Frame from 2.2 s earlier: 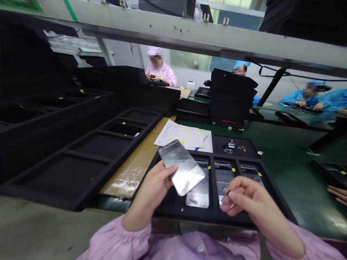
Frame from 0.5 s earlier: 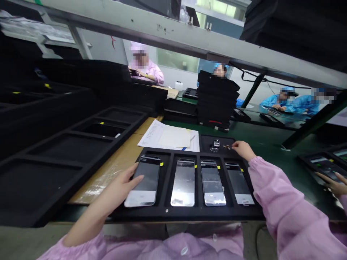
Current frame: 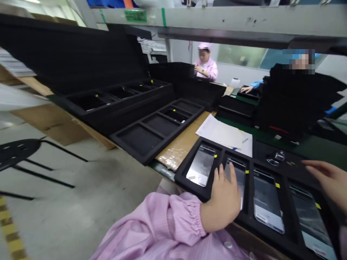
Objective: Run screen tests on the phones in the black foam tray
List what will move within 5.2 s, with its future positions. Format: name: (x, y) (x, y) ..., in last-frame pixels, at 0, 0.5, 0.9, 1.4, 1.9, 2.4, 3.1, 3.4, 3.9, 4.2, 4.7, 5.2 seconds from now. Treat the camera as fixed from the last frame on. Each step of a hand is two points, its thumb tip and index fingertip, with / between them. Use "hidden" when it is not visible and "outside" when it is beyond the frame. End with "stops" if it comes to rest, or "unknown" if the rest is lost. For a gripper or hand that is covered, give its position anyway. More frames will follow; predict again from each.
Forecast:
smartphone with yellow sticker: (236, 181) (240, 182) (247, 173) (248, 170) (248, 168) (249, 171) (253, 172) (239, 175) (246, 172) stops
smartphone with yellow sticker: (268, 201) (268, 201) (268, 201) (268, 201) (268, 201) (268, 201) (268, 201) (268, 201) (268, 201) (268, 201) (281, 192) (299, 186)
small SIM card tray: hidden hidden (250, 209) (259, 206) (259, 207) (259, 207) hidden hidden hidden hidden hidden hidden
small SIM card tray: hidden hidden hidden hidden hidden hidden hidden hidden hidden hidden (300, 235) (313, 232)
left hand: (236, 189)/(231, 166) (243, 184)/(233, 162) (245, 172)/(237, 166) (246, 172)/(236, 164) (245, 173)/(235, 163) (245, 173)/(236, 165) (250, 174)/(237, 163) (235, 173)/(235, 166) (269, 184)/(267, 171) (268, 168)/(264, 171) (287, 192)/(283, 177) (297, 179)/(290, 173)

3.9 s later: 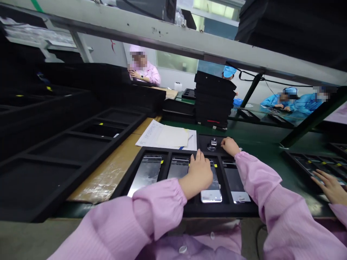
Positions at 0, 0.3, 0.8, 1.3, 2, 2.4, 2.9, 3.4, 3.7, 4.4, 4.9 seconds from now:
smartphone with yellow sticker: (211, 182) (211, 182) (214, 175) (214, 167) (211, 166) (211, 175) (212, 186) stops
smartphone with yellow sticker: (236, 181) (236, 181) (236, 181) (236, 181) (236, 181) (236, 181) (236, 181) (241, 183) (234, 173) (228, 156) (230, 159)
small SIM card tray: hidden hidden (224, 204) (227, 197) hidden hidden hidden hidden hidden hidden hidden
left hand: (208, 172)/(207, 161) (206, 159)/(206, 162) (216, 173)/(213, 162) (214, 162)/(212, 158) (212, 161)/(208, 156) unknown
right hand: (217, 142)/(220, 140) (231, 165)/(228, 167) (226, 205)/(227, 211) (229, 200)/(231, 208) (219, 191)/(219, 191) (222, 143)/(223, 142) (224, 147)/(226, 146) unknown

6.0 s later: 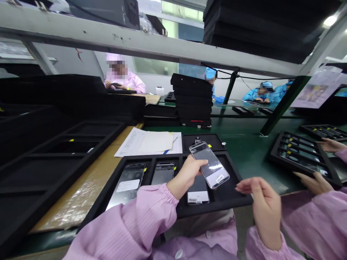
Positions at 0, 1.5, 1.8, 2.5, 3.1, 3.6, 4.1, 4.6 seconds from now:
smartphone with yellow sticker: (209, 165) (219, 174) stops
left hand: (209, 163)/(208, 157) (115, 189)/(121, 175) (113, 189)/(121, 177) (116, 195)/(124, 195) (118, 188)/(124, 179) (120, 186)/(125, 178) (120, 184)/(122, 176) (120, 185)/(121, 176)

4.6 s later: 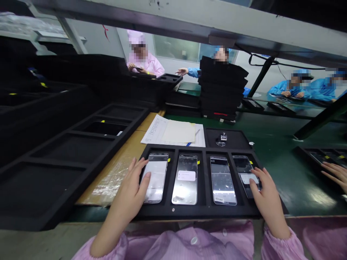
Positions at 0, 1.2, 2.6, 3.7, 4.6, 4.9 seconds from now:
left hand: (150, 173)/(149, 162) (149, 174)/(149, 163) (150, 182)/(156, 167) (175, 192)/(183, 179) (171, 188)/(178, 170) unknown
right hand: (252, 180)/(250, 173) (249, 179)/(253, 166) (237, 186)/(234, 172) (258, 181)/(253, 172) (256, 180)/(253, 173) (255, 180)/(253, 173)

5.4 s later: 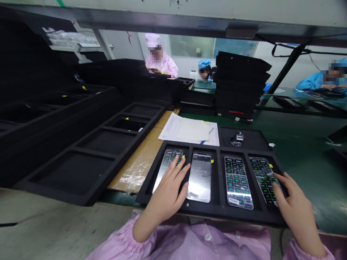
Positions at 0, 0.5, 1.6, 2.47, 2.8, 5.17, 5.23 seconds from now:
left hand: (186, 183)/(192, 166) (185, 182)/(191, 165) (153, 169)/(161, 157) (182, 189)/(189, 175) (197, 177)/(199, 166) unknown
right hand: (274, 184)/(272, 177) (274, 184)/(272, 177) (273, 185)/(273, 178) (256, 204)/(249, 183) (242, 183)/(240, 169) (325, 212)/(297, 199) (318, 210)/(293, 199)

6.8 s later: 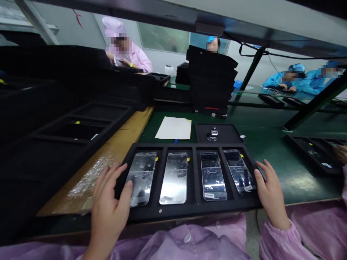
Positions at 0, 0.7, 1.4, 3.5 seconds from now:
left hand: (129, 180)/(127, 165) (127, 184)/(125, 169) (116, 188)/(89, 170) (135, 148)/(143, 150)

